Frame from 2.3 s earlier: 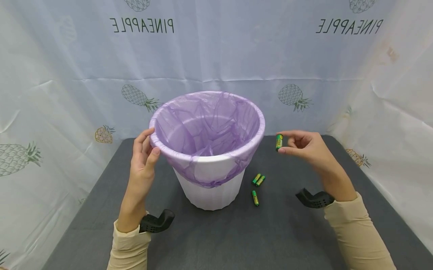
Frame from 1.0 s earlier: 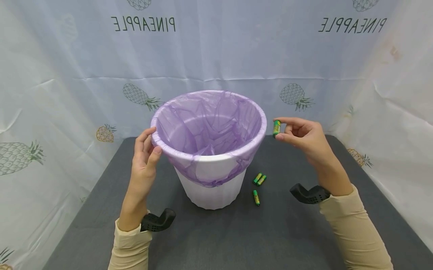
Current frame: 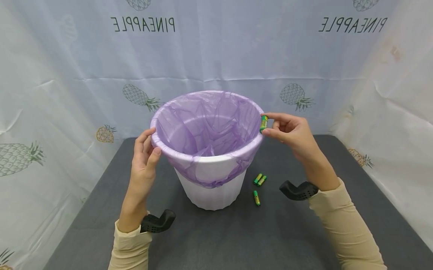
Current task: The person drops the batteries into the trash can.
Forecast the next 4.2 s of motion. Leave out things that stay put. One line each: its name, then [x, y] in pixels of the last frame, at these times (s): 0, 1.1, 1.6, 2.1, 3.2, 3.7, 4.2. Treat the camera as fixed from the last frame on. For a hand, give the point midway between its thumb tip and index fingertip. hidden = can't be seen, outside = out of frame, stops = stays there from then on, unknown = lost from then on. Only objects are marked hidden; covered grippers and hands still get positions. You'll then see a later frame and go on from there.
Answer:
right hand: [264, 125] [264, 125] [269, 126] [272, 136] [268, 164] [264, 176] [261, 186]

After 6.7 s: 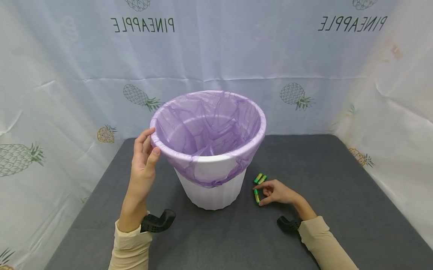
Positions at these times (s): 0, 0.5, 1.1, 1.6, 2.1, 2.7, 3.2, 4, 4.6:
green and yellow battery: [256, 197] [258, 193] [261, 182] [265, 173] [269, 166] [275, 156] [279, 147] [280, 135] [278, 129]
right hand: [258, 199] [259, 195] [262, 185] [267, 176] [271, 169] [277, 157] [281, 149] [281, 137] [280, 130]

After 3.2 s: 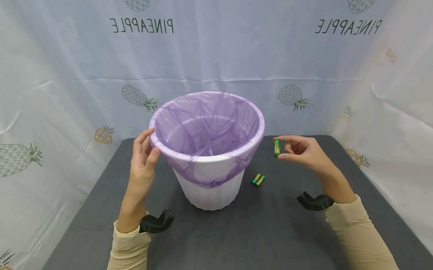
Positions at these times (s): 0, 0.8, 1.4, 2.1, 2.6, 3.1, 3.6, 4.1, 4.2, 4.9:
green and yellow battery: [277, 148] [278, 136] [276, 129] [265, 127] [257, 125] [249, 134] hidden hidden hidden hidden
right hand: [279, 150] [279, 137] [278, 131] [266, 128] [258, 126] [258, 126] [266, 126] [270, 139] [269, 142] [264, 161]

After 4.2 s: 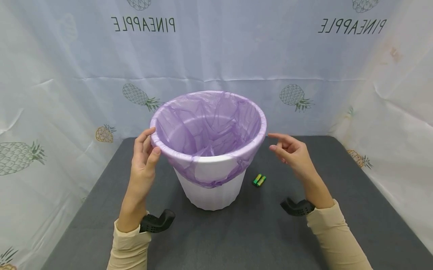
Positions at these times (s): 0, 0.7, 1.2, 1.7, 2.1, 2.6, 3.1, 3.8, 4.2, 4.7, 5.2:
green and yellow battery: [261, 181] [261, 181] [261, 181] [261, 181] [261, 181] [261, 181] [261, 180] [262, 177] [263, 173] [267, 165] [271, 158]
right hand: [270, 143] [266, 162] [267, 166] [264, 177] [265, 180] [262, 182] [262, 182] [263, 178] [264, 174] [268, 165] [271, 158]

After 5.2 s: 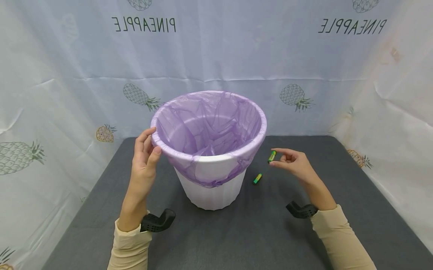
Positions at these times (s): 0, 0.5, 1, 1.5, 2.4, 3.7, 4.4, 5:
green and yellow battery: [272, 157] [274, 150] [276, 139] [275, 130] [264, 123] hidden hidden hidden
right hand: [272, 158] [275, 150] [277, 141] [276, 131] [264, 124] [268, 124] [269, 141] [266, 155]

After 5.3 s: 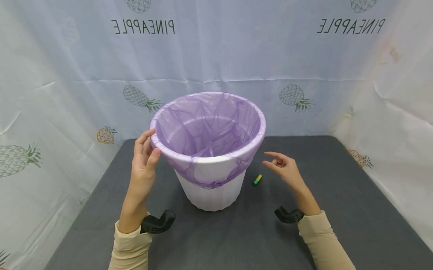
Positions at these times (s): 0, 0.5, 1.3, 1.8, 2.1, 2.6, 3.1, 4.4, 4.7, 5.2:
green and yellow battery: [257, 180] [257, 180] [257, 180] [257, 180] [258, 178] [258, 179] [258, 178] [263, 167] [265, 162] [269, 154]
right hand: [265, 159] [265, 163] [260, 175] [259, 179] [258, 180] [258, 180] [258, 179] [263, 168] [265, 163] [269, 155]

